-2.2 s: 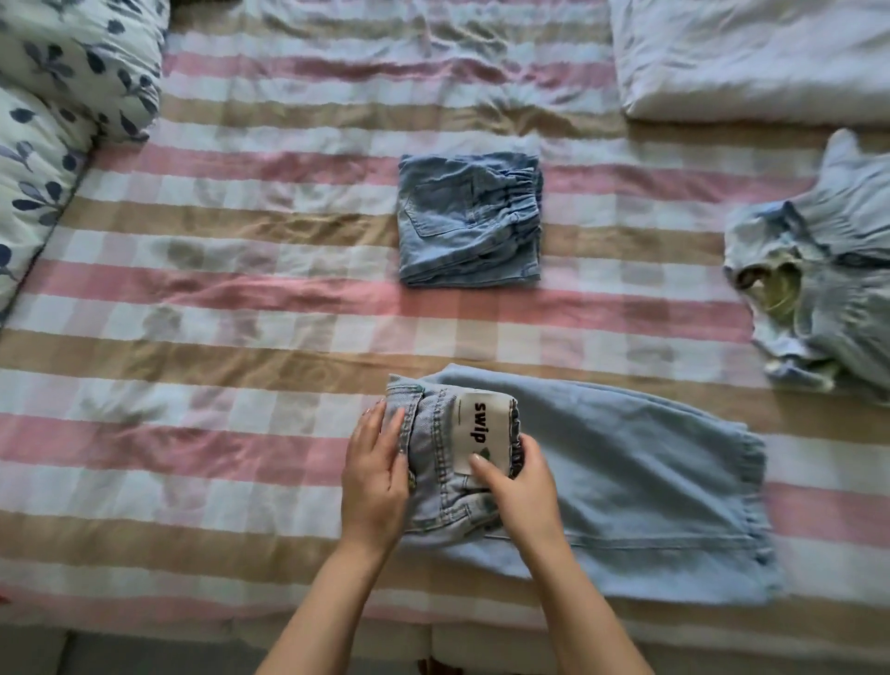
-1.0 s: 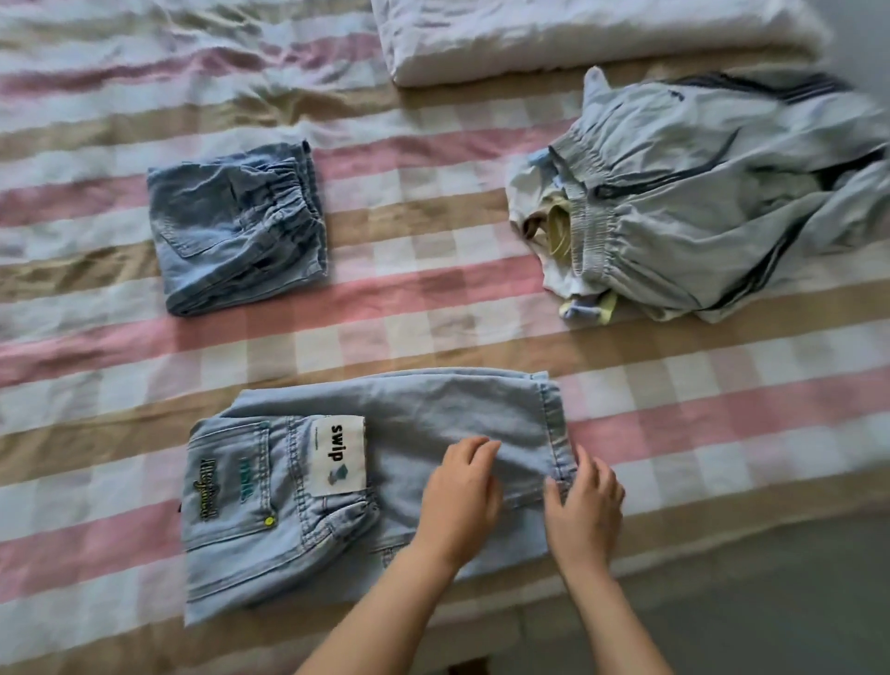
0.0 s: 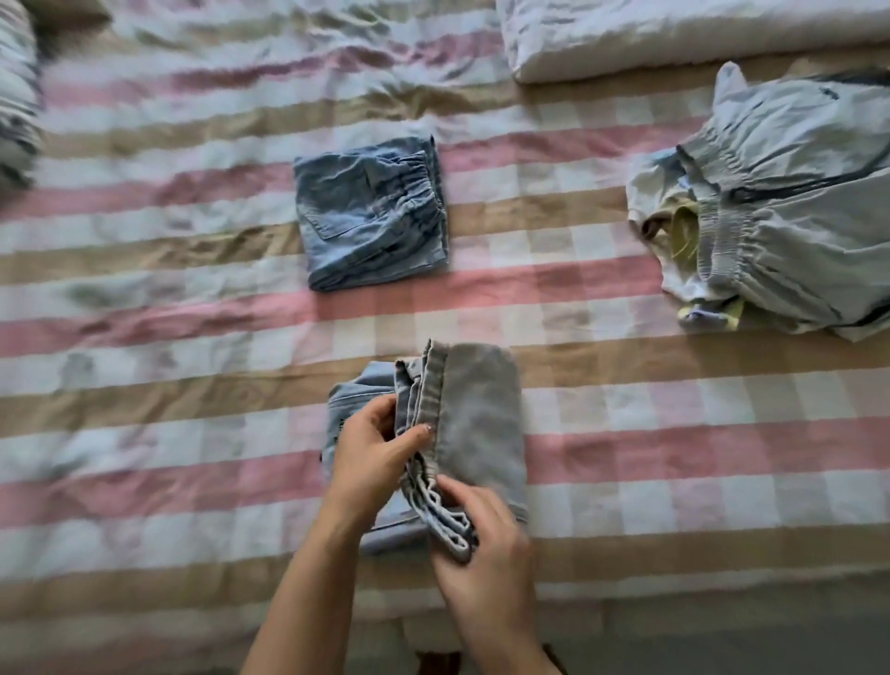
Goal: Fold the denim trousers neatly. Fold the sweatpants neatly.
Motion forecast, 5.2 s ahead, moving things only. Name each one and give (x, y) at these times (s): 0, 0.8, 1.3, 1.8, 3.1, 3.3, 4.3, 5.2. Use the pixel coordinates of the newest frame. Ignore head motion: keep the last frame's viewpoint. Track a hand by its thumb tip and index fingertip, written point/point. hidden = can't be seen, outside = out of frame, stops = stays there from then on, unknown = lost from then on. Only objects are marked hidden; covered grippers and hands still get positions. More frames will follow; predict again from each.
light blue denim trousers: (452, 443) (420, 471) (374, 322) (369, 192) (371, 185) stops
gray sweatpants with black stripes: (807, 202) (807, 202) (807, 202) (807, 202) (807, 202) (816, 219) (761, 238) (571, 364)
left hand: (431, 435)/(434, 415) (354, 444)/(345, 442) (296, 300)/(293, 292) (307, 183)/(305, 176) (719, 189)/(719, 193) (731, 239)/(723, 232) (592, 276)/(610, 228) (353, 390)/(330, 395)
right hand: (441, 546)/(430, 478) (457, 441)/(475, 435) (423, 278)/(430, 268) (405, 145)/(414, 151) (817, 194)/(803, 183) (761, 266)/(767, 246) (618, 283)/(613, 281) (394, 416)/(387, 399)

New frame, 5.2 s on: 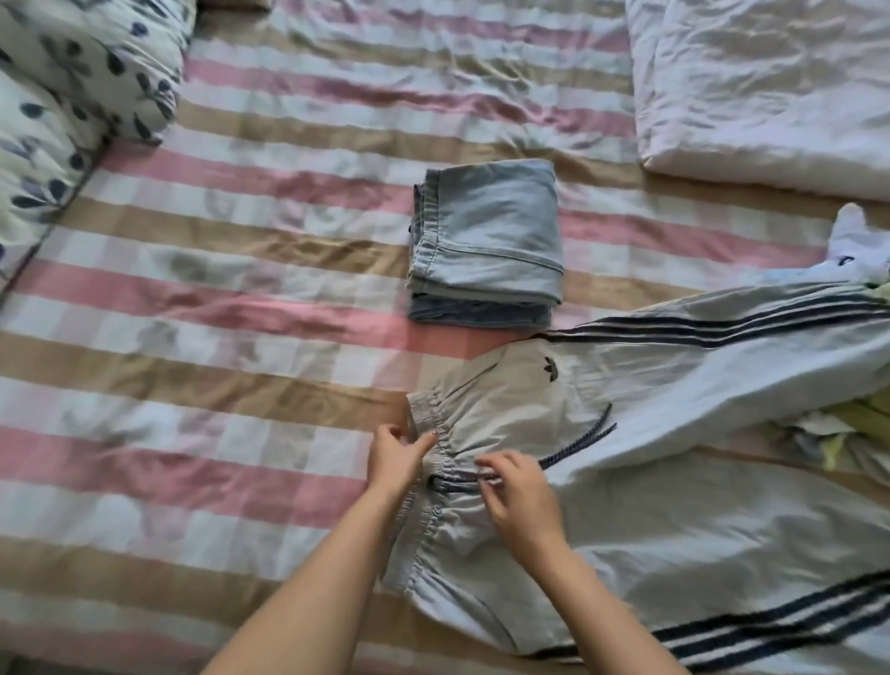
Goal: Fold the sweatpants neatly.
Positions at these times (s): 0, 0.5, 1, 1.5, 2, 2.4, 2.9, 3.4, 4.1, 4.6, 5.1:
gray sweatpants with black stripes: (654, 459) (556, 446) (517, 452) (517, 454) (506, 458) (540, 453) (561, 469) (575, 463) (530, 429) stops
left hand: (433, 431)/(402, 427) (335, 376)/(321, 369) (301, 444)/(275, 433) (277, 481)/(255, 451) (573, 527)/(581, 513) (730, 516)/(720, 499) (738, 538)/(735, 516) (570, 386)/(570, 378) (390, 338)/(376, 343) (391, 331)/(394, 317) (363, 344)/(350, 342)
right hand: (480, 473)/(473, 452) (373, 443)/(376, 400) (338, 540)/(354, 494) (344, 594)/(344, 561) (655, 577)/(654, 546) (762, 608)/(763, 628) (788, 598)/(788, 560) (714, 427)/(701, 415) (714, 344)/(705, 331) (579, 328)/(576, 300) (576, 327)/(567, 316)

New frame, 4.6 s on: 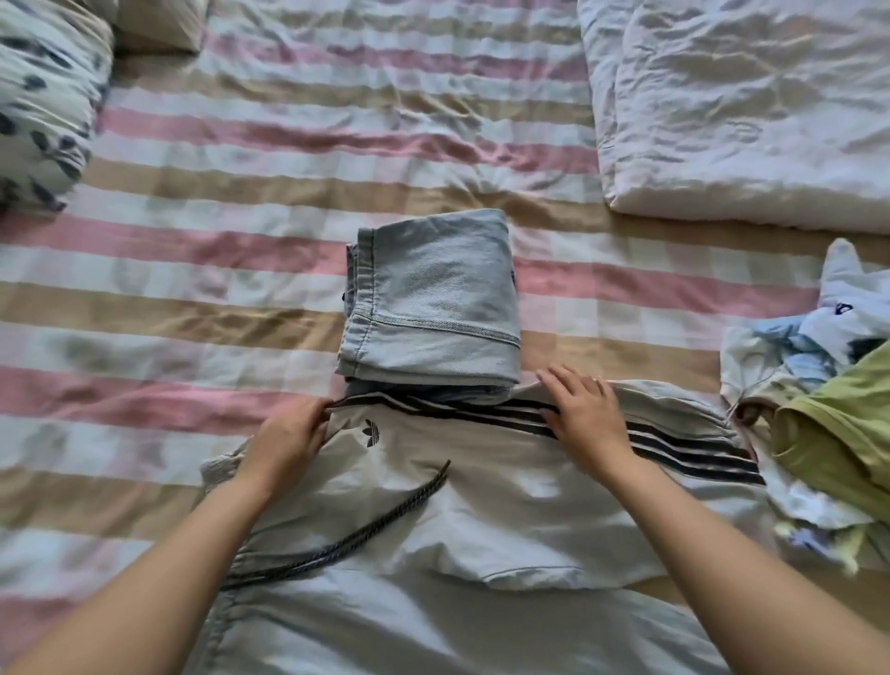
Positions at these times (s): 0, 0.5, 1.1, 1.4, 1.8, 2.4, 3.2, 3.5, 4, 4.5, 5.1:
gray sweatpants with black stripes: (487, 536) (482, 546) outside outside outside outside outside outside outside outside outside
left hand: (322, 422)/(327, 404) (288, 443)/(269, 444) (171, 657)/(173, 667) outside outside outside outside outside (763, 674)/(760, 639) outside/(760, 649) (720, 574)/(694, 574)
right hand: (544, 405)/(540, 369) (541, 403)/(531, 388) (615, 664)/outside outside outside (679, 663)/(666, 629) outside outside outside outside (800, 631)/(776, 609)

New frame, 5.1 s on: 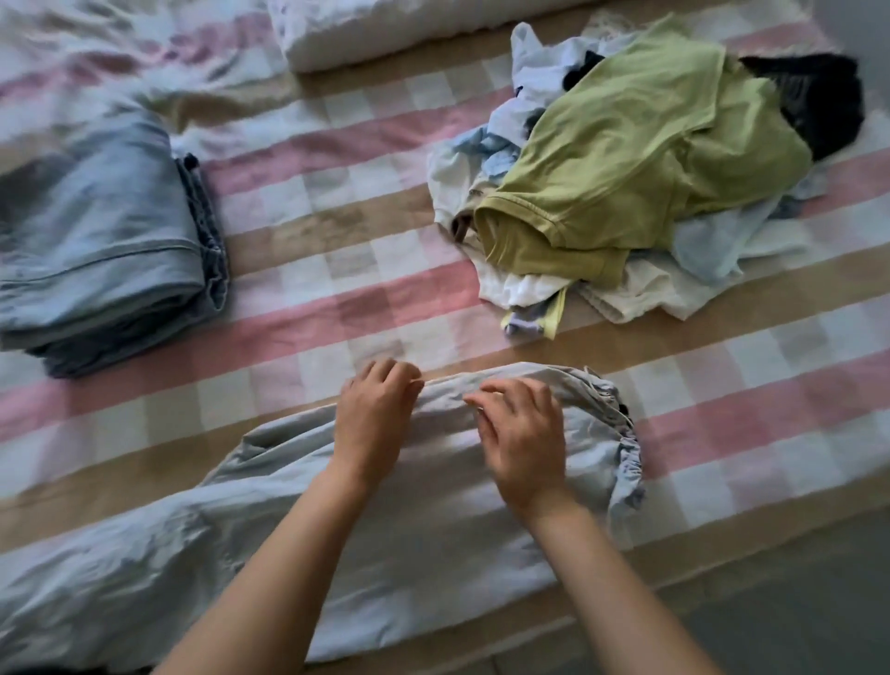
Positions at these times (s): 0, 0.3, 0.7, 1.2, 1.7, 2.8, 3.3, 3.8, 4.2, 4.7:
gray sweatpants with black stripes: (362, 522) (329, 526) (326, 521) (297, 535) (234, 569) (125, 614) (301, 538) (299, 538) (313, 531) (254, 562)
left hand: (421, 382)/(414, 393) (254, 447)/(250, 456) (254, 405)/(247, 402) (100, 540)/(119, 520) (26, 617)/outside outside (202, 553)/(185, 492) (312, 526)/(327, 498) (479, 468)/(482, 438) (453, 455)/(444, 456)
right hand: (478, 398)/(469, 390) (371, 396)/(376, 388) (363, 380)/(384, 377) (146, 557)/(154, 511) (95, 627)/(111, 559) (104, 594)/(94, 578) (227, 537)/(222, 474) (358, 521)/(355, 477) (522, 469)/(550, 444) (403, 507)/(422, 478)

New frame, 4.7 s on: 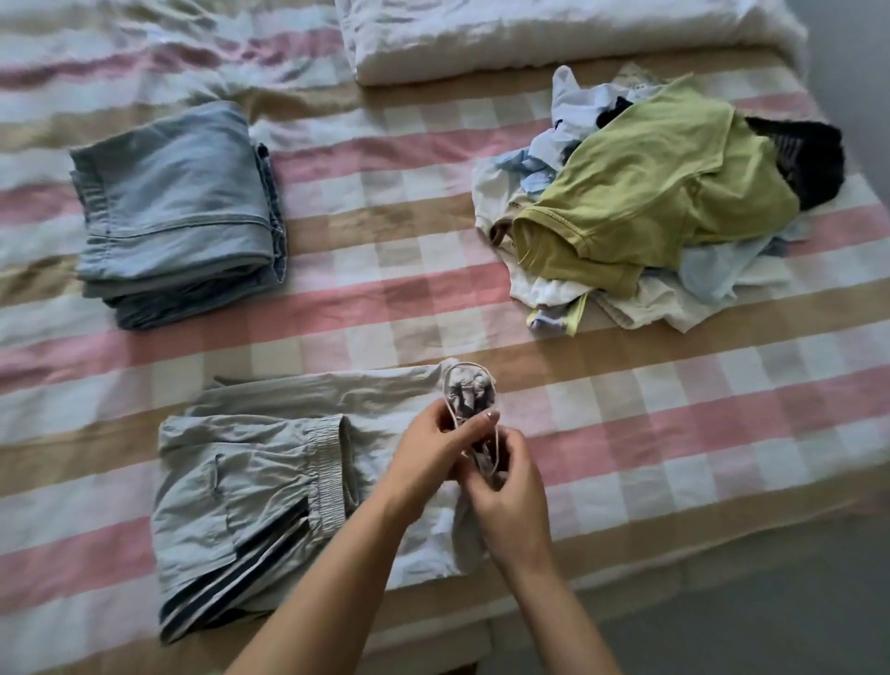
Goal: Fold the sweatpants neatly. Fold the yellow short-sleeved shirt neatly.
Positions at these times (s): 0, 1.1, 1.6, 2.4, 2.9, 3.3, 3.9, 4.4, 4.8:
gray sweatpants with black stripes: (327, 487) (259, 499) (177, 439) (129, 165) (181, 191) stops
yellow short-sleeved shirt: (654, 188) (654, 188) (654, 188) (654, 188) (654, 188) (654, 188) (664, 192) (672, 171) (523, 227)
left hand: (496, 416)/(487, 418) (190, 482)/(158, 481) (72, 440)/(17, 405) (62, 142)/(68, 110) (138, 167)/(122, 137) (356, 196)/(369, 176) (545, 234)/(554, 213) (551, 163)/(571, 156) (409, 115)/(417, 125)
right hand: (452, 455)/(467, 434) (322, 472)/(354, 436) (275, 389)/(276, 410) (196, 134)/(196, 114) (194, 153)/(205, 119) (430, 209)/(422, 202) (572, 283)/(583, 239) (624, 167)/(607, 163) (478, 1)/(463, 43)

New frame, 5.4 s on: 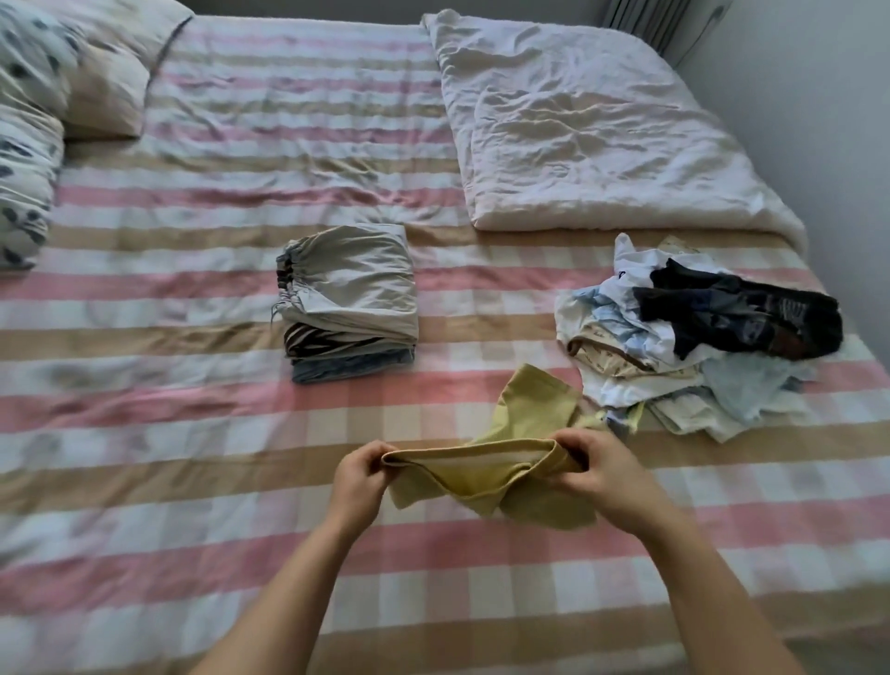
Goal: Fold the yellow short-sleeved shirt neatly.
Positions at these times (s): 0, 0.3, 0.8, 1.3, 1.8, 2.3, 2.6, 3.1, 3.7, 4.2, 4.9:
yellow short-sleeved shirt: (501, 466) (463, 474) (442, 666) (417, 529) (417, 482) (418, 490) (420, 502) (416, 498) (418, 490) stops
left hand: (395, 467)/(404, 465) (333, 437)/(340, 443) (225, 406)/(215, 437) (325, 406)/(327, 415) (334, 359)/(327, 363) (309, 391)/(293, 382) (314, 496)/(290, 480) (293, 583)/(288, 583) outside/(374, 638) (311, 657)/(312, 666) outside/(286, 672)
right hand: (536, 480)/(527, 462) (563, 449)/(572, 468) (629, 418)/(606, 427) (510, 401)/(503, 402) (471, 345)/(472, 345) (503, 368)/(509, 364) (514, 470)/(525, 445) (458, 640)/(456, 608) outside/(436, 628) (465, 640)/(465, 648) (549, 635)/(546, 635)

